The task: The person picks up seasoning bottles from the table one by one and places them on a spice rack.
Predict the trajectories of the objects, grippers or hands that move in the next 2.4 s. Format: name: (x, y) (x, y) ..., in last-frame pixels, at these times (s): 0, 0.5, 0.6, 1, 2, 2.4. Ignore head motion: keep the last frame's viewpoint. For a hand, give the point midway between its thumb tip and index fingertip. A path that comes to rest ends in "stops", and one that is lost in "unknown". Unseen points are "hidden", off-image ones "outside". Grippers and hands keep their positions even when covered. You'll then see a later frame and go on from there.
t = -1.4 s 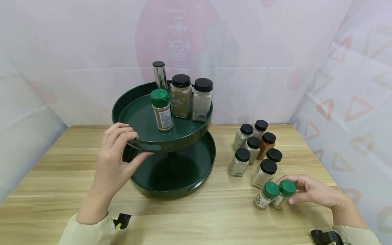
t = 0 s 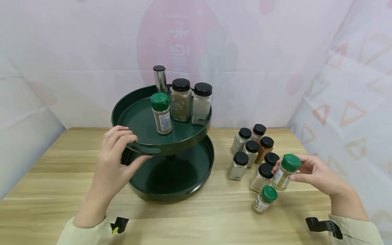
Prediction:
green-capped spice bottle: (285, 171) (278, 157) (274, 152) (260, 140) (216, 106) (198, 109)
right hand: (277, 170) (269, 155) (265, 150) (251, 138) (208, 104) (192, 104)

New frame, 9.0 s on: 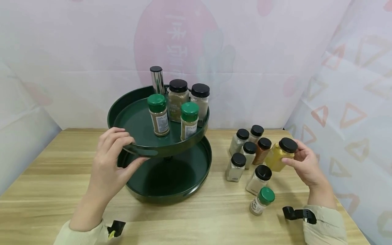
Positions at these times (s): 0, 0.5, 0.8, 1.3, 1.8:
black-lidded jar of yellow spice: (281, 154) (283, 149) (276, 146) (263, 144) (250, 142)
right hand: (275, 151) (278, 146) (271, 144) (258, 142) (246, 138)

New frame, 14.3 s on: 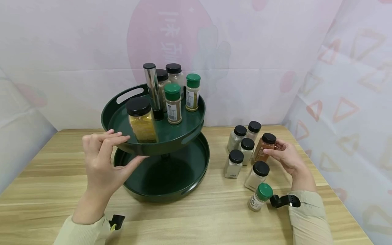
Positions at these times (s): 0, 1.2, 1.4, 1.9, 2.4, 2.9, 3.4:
black-lidded jar of red spice: (265, 148) (272, 139) (273, 138) (272, 136) (258, 125) (228, 105) (200, 98)
right hand: (259, 145) (266, 136) (267, 135) (266, 132) (251, 121) (222, 101) (197, 93)

